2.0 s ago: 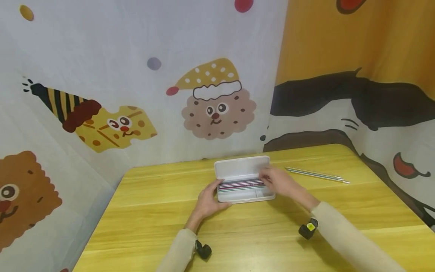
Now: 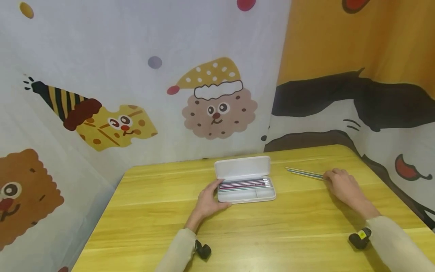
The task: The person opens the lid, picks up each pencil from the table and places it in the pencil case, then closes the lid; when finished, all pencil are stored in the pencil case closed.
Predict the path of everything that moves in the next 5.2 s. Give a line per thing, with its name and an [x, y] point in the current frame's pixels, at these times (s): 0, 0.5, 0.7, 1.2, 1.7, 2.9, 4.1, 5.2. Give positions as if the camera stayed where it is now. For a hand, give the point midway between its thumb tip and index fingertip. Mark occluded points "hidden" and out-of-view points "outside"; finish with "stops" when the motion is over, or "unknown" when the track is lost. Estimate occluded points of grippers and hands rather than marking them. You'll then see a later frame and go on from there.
yellow pencil: [318, 178] [318, 177] [314, 176] [301, 177] [287, 178] [252, 183] [244, 185] [244, 186]
right hand: [328, 180] [327, 179] [323, 179] [312, 180] [296, 180] [264, 182] [252, 185] [272, 177]

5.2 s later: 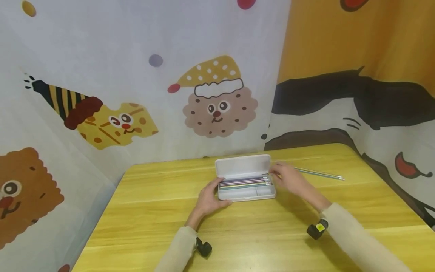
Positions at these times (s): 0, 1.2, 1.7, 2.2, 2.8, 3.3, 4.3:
light blue pencil: [316, 174] [314, 172] [313, 172] [314, 172] [312, 175] [304, 176] [285, 177]
right hand: [272, 175] [323, 176] [322, 174] [322, 175] [320, 176] [312, 178] [291, 178]

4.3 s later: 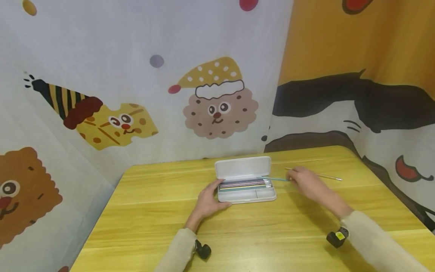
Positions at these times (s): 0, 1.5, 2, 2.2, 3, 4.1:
light blue pencil: [285, 180] [247, 181] [244, 183] stops
right hand: [291, 181] [256, 182] [252, 183] [251, 183] [253, 182] [322, 173]

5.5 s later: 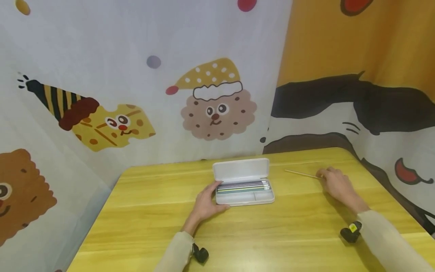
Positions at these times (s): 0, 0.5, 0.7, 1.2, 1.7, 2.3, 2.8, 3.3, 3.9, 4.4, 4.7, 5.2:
pale orange-yellow pencil: [312, 176] [312, 175] [309, 176] [300, 179] [287, 181] [266, 182] [255, 182] [246, 185] [242, 186] stops
right hand: [322, 177] [323, 177] [321, 178] [313, 182] [301, 183] [279, 182] [270, 183] [260, 183] [253, 184] [251, 184] [251, 185] [254, 180]

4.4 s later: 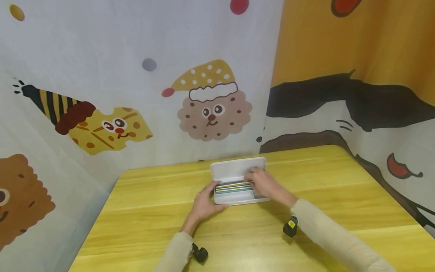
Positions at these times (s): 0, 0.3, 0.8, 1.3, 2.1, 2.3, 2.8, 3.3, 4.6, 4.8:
left hand: [225, 194] [225, 194] [225, 195] [225, 194] [223, 194] [223, 195] [213, 186] [209, 168] [218, 182] [219, 185]
right hand: [249, 183] [248, 184] [251, 179] [268, 154] [263, 158] [263, 159] [263, 162] [264, 165] [265, 176] [265, 179]

